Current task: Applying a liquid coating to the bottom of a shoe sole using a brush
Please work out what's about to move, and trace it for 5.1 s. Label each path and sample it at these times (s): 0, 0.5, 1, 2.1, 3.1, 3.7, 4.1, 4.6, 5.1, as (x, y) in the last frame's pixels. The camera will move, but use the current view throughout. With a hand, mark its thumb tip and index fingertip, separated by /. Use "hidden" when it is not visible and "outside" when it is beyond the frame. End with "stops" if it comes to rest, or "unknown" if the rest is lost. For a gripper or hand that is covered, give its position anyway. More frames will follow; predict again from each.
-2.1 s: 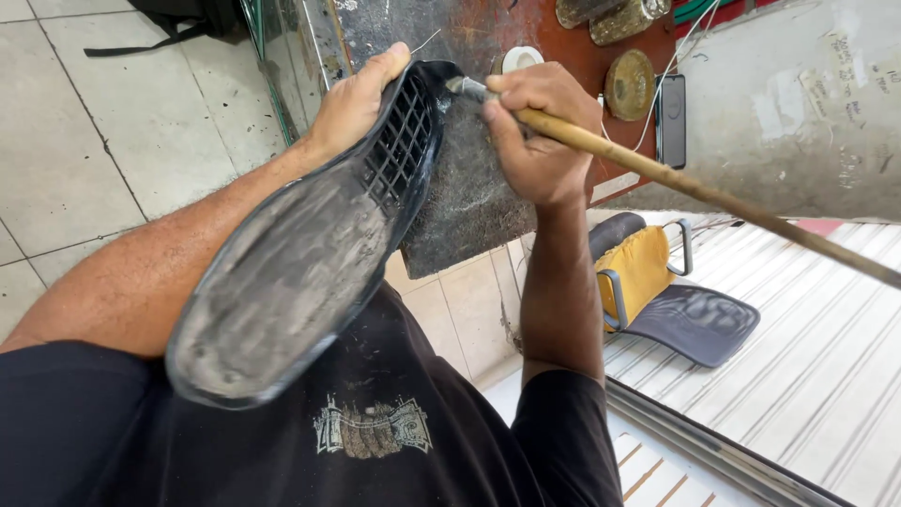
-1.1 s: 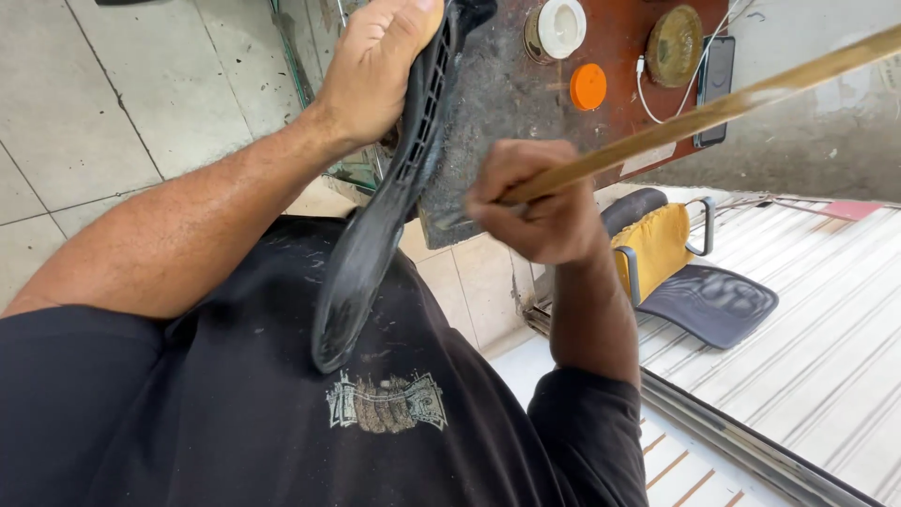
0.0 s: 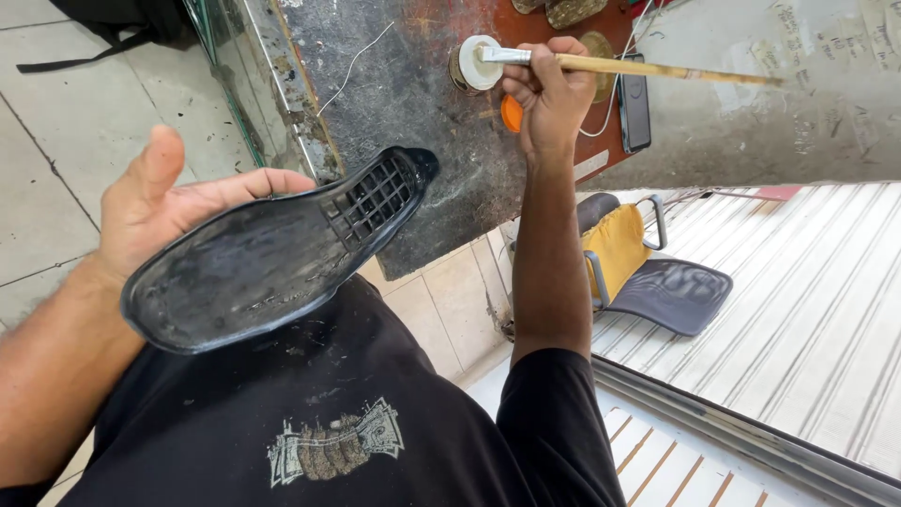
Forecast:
black rubber shoe sole: (289, 253) (271, 190) (331, 162) (328, 169) (347, 120) (319, 180) (323, 216) (308, 177) (318, 107)
long wooden-handled brush: (626, 68) (598, 182) (601, 189) (617, 190) (595, 129) (603, 221) (595, 226) (608, 192) (559, 151)
left hand: (163, 132)/(313, 193) (124, 70)/(299, 116) (399, 228)/(360, 101) (394, 220)/(407, 123) (385, 173)/(405, 107) (366, 241)/(366, 113) (382, 249)/(387, 132) (365, 229)/(377, 119) (357, 156)/(381, 97)
right hand: (539, 46)/(549, 48) (443, 167)/(455, 165) (442, 172)/(450, 173) (483, 149)/(499, 152) (442, 152)/(460, 156) (475, 152)/(483, 159) (449, 204)/(455, 215) (477, 178)/(480, 180) (439, 126)/(454, 120)

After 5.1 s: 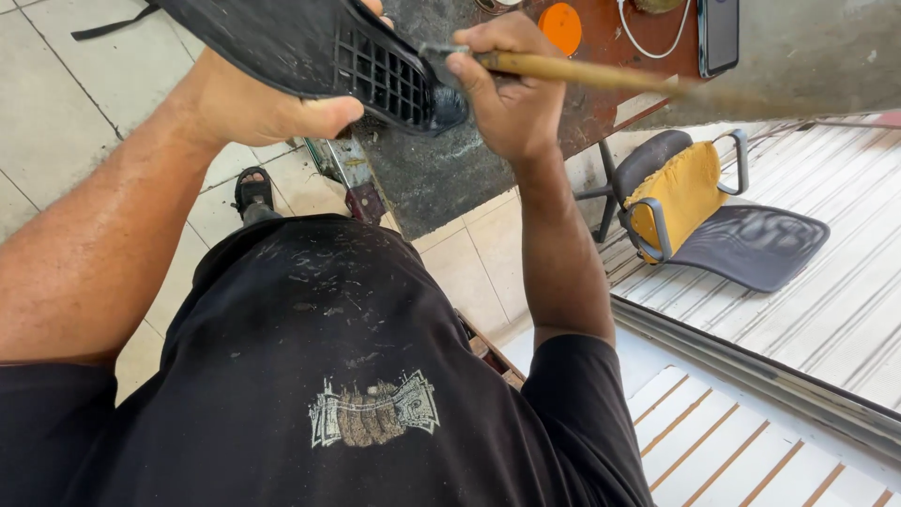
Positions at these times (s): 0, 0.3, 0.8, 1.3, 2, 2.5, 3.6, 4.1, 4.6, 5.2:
black rubber shoe sole: (303, 39) (300, 37) (278, 84) (266, 154) (289, 170) (288, 173) (266, 160) (261, 146) (263, 137) (259, 118)
long wooden-handled brush: (605, 76) (579, 81) (649, 50) (696, 112) outside (604, 112) (589, 110) (637, 79) (625, 133) (637, 104)
left hand: (355, 99)/(377, 20) (358, 96)/(363, 14) (379, 159)/(372, 139) (379, 206)/(326, 84) (330, 254)/(284, 95) (339, 228)/(288, 76) (320, 214)/(270, 68) (320, 211)/(264, 67) (317, 208)/(271, 60) (316, 178)/(266, 54)
right hand: (453, 54)/(469, 45) (448, 51)/(465, 50) (482, 47)/(496, 60) (565, 8)/(571, 25) outside (483, 92)/(474, 99) (430, 88)/(438, 99) (460, 53)/(478, 59) (450, 65)/(460, 83) (467, 29)/(475, 49)

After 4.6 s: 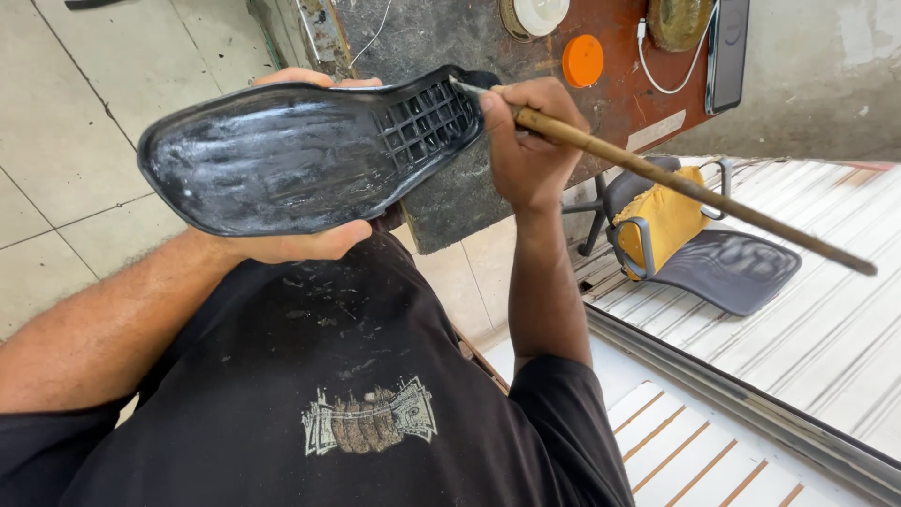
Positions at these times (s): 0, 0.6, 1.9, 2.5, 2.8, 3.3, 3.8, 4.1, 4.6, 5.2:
black rubber shoe sole: (321, 155) (316, 135) (394, 209) (366, 180) (363, 181) (361, 173) (372, 167) (366, 158) (364, 141) (348, 113)
long wooden-handled brush: (655, 173) (669, 147) (703, 152) (670, 136) (686, 133) (702, 148) outside outside (680, 147) (637, 186)
left hand: (364, 227)/(337, 82) (361, 195)/(332, 76) (412, 282)/(385, 163) (401, 248)/(371, 112) (397, 260)/(369, 120) (384, 262)/(365, 113) (372, 248)/(345, 100) (344, 246)/(324, 96) (336, 226)/(321, 75) (314, 197)/(313, 51)
right hand: (490, 91)/(498, 109) (510, 59)/(517, 78) (555, 97)/(569, 106) (514, 107)/(517, 145) (534, 93)/(533, 131) (520, 150)/(537, 153) outside outside (626, 89)/(602, 88) (502, 91)/(508, 92)

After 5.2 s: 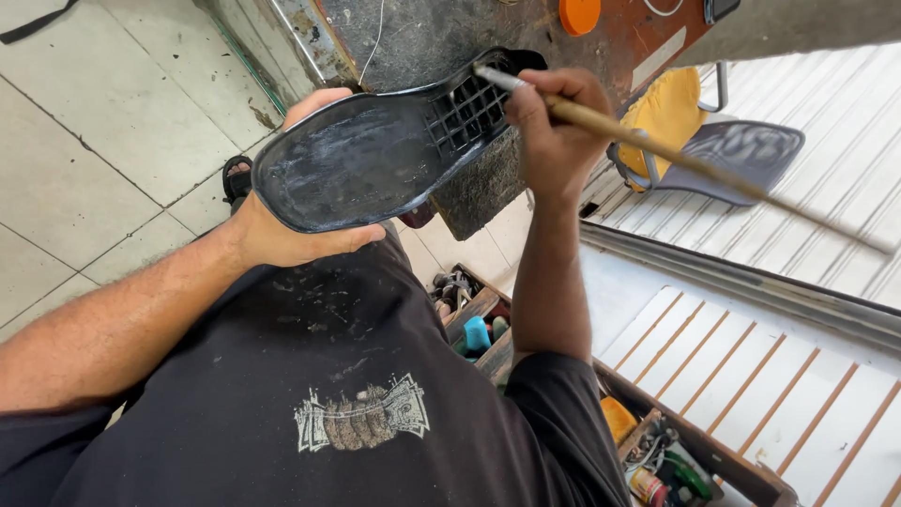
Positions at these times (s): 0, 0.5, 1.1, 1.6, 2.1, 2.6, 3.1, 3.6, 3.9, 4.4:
black rubber shoe sole: (391, 148) (391, 142) (435, 159) (427, 137) (406, 118) (421, 126) (446, 148) (444, 147) (452, 157) (456, 159)
long wooden-handled brush: (669, 154) (676, 154) (690, 166) (742, 54) (747, 53) (699, 58) outside outside outside (686, 161)
left hand: (378, 231)/(349, 98) (376, 219)/(351, 87) (424, 197)/(403, 97) (412, 182)/(400, 108) (387, 170)/(375, 82) (425, 186)/(392, 80) (440, 222)/(407, 87) (435, 222)/(399, 91) (443, 228)/(411, 102) (451, 235)/(419, 101)
right hand: (521, 81)/(529, 83) (521, 74)/(527, 83) (506, 126)/(512, 125) (568, 50)/(583, 55) (550, 55)/(568, 67) (614, 30)/(614, 53) outside outside outside (526, 139)/(551, 133)

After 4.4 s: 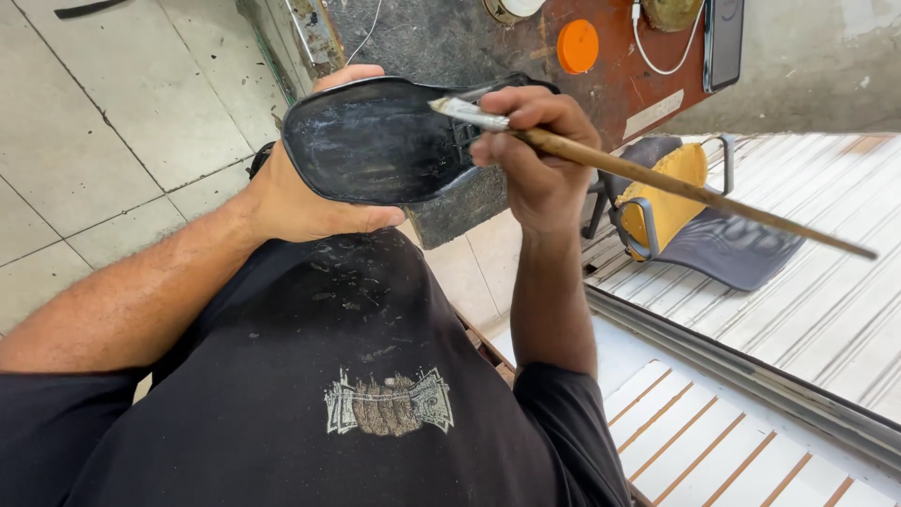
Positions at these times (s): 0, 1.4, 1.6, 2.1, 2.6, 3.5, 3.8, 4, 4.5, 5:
black rubber shoe sole: (411, 138) (394, 106) (392, 94) (394, 93) (399, 93) (403, 83) (402, 83) (402, 82) (406, 87) (417, 104)
long wooden-handled brush: (648, 176) (661, 177) (683, 163) (699, 152) (695, 143) (672, 155) (663, 158) (655, 159) (713, 147) (765, 141)
left hand: (397, 219)/(379, 69) (391, 168)/(378, 55) (387, 155)/(372, 53) (384, 153)/(369, 48) (388, 150)/(368, 37) (392, 142)/(366, 16) (393, 142)/(368, 22) (395, 140)/(371, 25) (393, 150)/(370, 23) (404, 177)/(385, 45)
right hand: (490, 135)/(513, 128) (496, 100)/(507, 101) (537, 79)/(547, 88) (527, 83)/(540, 85) (568, 70)/(576, 80) (528, 60)/(530, 75) (528, 69)/(538, 75) (534, 48)/(539, 53) (571, 52)/(574, 72) (617, 62)/(623, 74)

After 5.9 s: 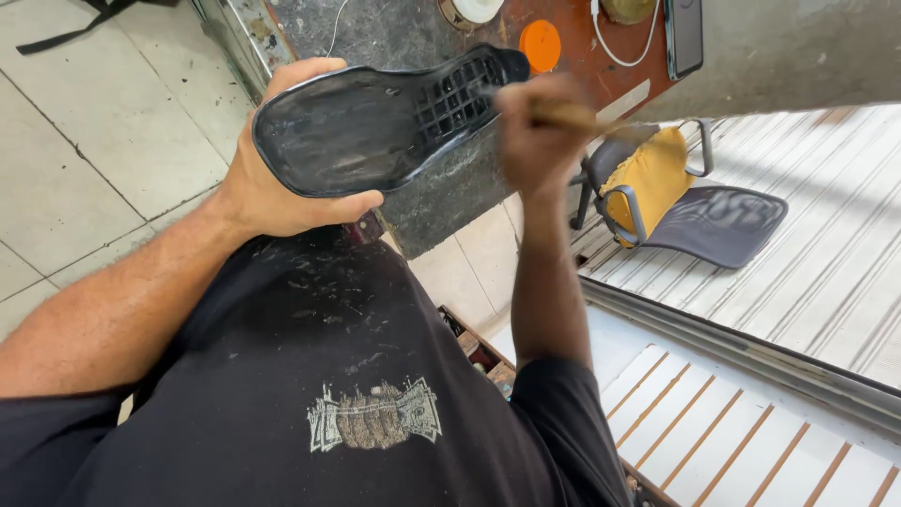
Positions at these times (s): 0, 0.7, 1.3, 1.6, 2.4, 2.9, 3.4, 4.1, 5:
black rubber shoe sole: (383, 124) (408, 141) (403, 141) (407, 143) (413, 144) (399, 140) (406, 133) (411, 121) (401, 118)
long wooden-handled brush: (633, 137) outside outside (684, 114) (628, 207) (593, 224) (631, 188) (624, 208) (638, 184)
left hand: (375, 196)/(343, 71) (383, 224)/(356, 75) (368, 216)/(336, 89) (376, 218)/(349, 86) (388, 214)/(362, 89) (389, 210)/(358, 85) (384, 201)/(354, 78) (382, 181)/(355, 69) (372, 183)/(346, 67)
right hand: (512, 84)/(508, 110) (534, 1)/(539, 0) outside (616, 61)/(610, 83) (463, 125)/(474, 122) (438, 130)/(451, 135) (482, 102)/(492, 109) (494, 115)/(503, 122) (513, 106)/(525, 112)

